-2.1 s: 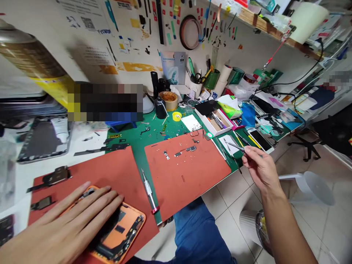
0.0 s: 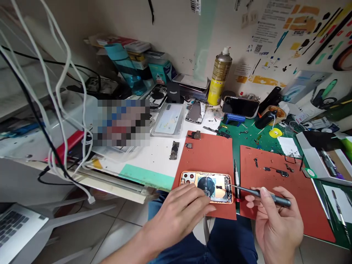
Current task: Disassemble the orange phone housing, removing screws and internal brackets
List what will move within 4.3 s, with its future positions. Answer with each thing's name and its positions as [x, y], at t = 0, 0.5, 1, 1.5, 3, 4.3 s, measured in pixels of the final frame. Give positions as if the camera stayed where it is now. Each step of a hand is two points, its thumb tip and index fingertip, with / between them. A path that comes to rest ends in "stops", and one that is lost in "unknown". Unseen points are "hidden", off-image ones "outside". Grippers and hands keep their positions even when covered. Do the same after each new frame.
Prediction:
dark gray precision screwdriver: [267, 197] [253, 191] [252, 192] [252, 192] [253, 193] [264, 222]
left hand: [210, 206]/[212, 203] [212, 187]/[216, 183] [213, 187]/[215, 189] [213, 186]/[216, 189] [214, 185]/[216, 188] [197, 194]/[223, 181]
right hand: [262, 190]/[274, 188] [251, 186]/[260, 185] [249, 186]/[258, 186] [249, 187]/[258, 186] [248, 187]/[258, 188] [248, 213]/[273, 217]

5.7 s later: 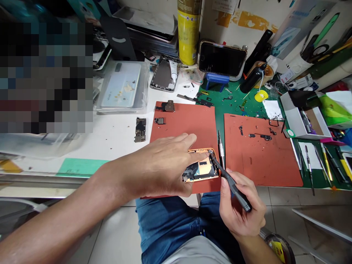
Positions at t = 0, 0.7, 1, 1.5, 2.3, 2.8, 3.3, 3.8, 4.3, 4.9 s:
dark gray precision screwdriver: [234, 187] [234, 189] [228, 191] [230, 189] [230, 189] [228, 189] [224, 185] stops
left hand: [186, 182]/[203, 164] [188, 182]/[205, 162] [189, 182]/[203, 164] [200, 183]/[203, 163] [198, 182]/[205, 159] [195, 181]/[204, 161] [206, 184]/[205, 162] [206, 185]/[205, 162] [204, 183]/[203, 162] [202, 182]/[203, 163]
right hand: [221, 181]/[234, 186] [221, 179]/[230, 186] [217, 178]/[224, 187] [219, 179]/[227, 181] [219, 178]/[227, 181] [218, 180]/[226, 180] [221, 184]/[225, 182] stops

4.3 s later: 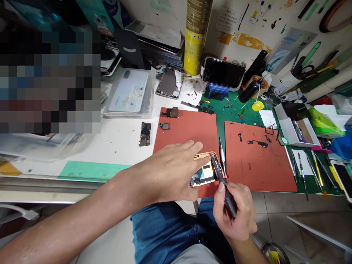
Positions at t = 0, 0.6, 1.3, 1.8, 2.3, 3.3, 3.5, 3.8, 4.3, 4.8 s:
orange phone housing: [196, 171] [196, 170] [195, 170] [190, 168] [194, 171] [207, 181] [212, 165] [202, 161] stops
dark gray precision screwdriver: [225, 191] [226, 190] [306, 215] [339, 188] [310, 175] [312, 172] stops
left hand: [208, 187]/[206, 167] [205, 186]/[206, 167] [188, 181]/[207, 161] [181, 171]/[208, 165] unknown
right hand: [220, 185]/[227, 186] [219, 183]/[226, 186] [298, 210]/[308, 213] [340, 196]/[328, 189] [314, 172]/[309, 168] [239, 193]/[220, 191] [232, 184]/[218, 179] [222, 179]/[212, 176] [220, 182]/[215, 181] [215, 180]/[215, 186]

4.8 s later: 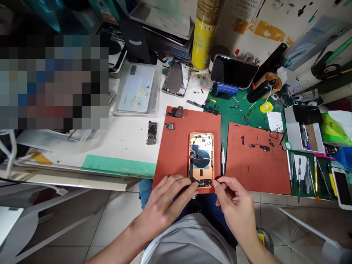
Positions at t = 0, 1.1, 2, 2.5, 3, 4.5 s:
left hand: [190, 192]/[198, 185] [201, 190]/[203, 174] [201, 192]/[202, 173] [198, 189]/[202, 174] [196, 188]/[202, 174] [187, 190]/[194, 186]
right hand: [214, 182]/[214, 185] [202, 171]/[207, 183] [209, 178]/[212, 190] [211, 179]/[213, 191] [213, 182]/[216, 191] [202, 180]/[200, 185]

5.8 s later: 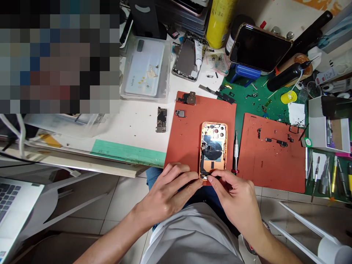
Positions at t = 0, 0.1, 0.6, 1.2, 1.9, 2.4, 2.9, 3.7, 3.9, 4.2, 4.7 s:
left hand: [194, 185]/[203, 183] [195, 185]/[203, 183] [198, 185]/[206, 181] [201, 184]/[207, 179] [199, 184]/[208, 179] [199, 186]/[210, 181] [197, 188]/[207, 180] [199, 189]/[208, 180] [199, 188]/[209, 180] [191, 194]/[199, 191] [199, 180]/[213, 172]
right hand: [212, 177]/[209, 179] [213, 176]/[208, 180] [212, 175]/[208, 180] [215, 175]/[209, 181] [217, 176]/[212, 186] [217, 176]/[212, 185] [212, 175]/[212, 184] [212, 175]/[211, 185] [212, 175]/[212, 185] [232, 180]/[229, 187] [262, 194]/[256, 202]

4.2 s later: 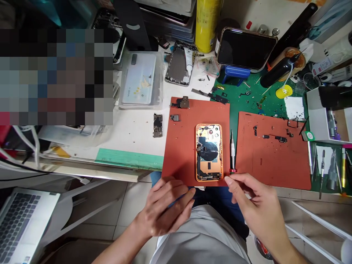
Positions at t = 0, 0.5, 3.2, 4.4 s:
dark gray precision screwdriver: [333, 173] [333, 173] outside [303, 175]
left hand: [189, 195]/[196, 191] [197, 181]/[208, 172] [197, 167]/[190, 164] [193, 165]/[188, 165]
right hand: [228, 180]/[227, 186] [261, 192]/[256, 200] outside/[351, 182] [285, 170]/[311, 177]

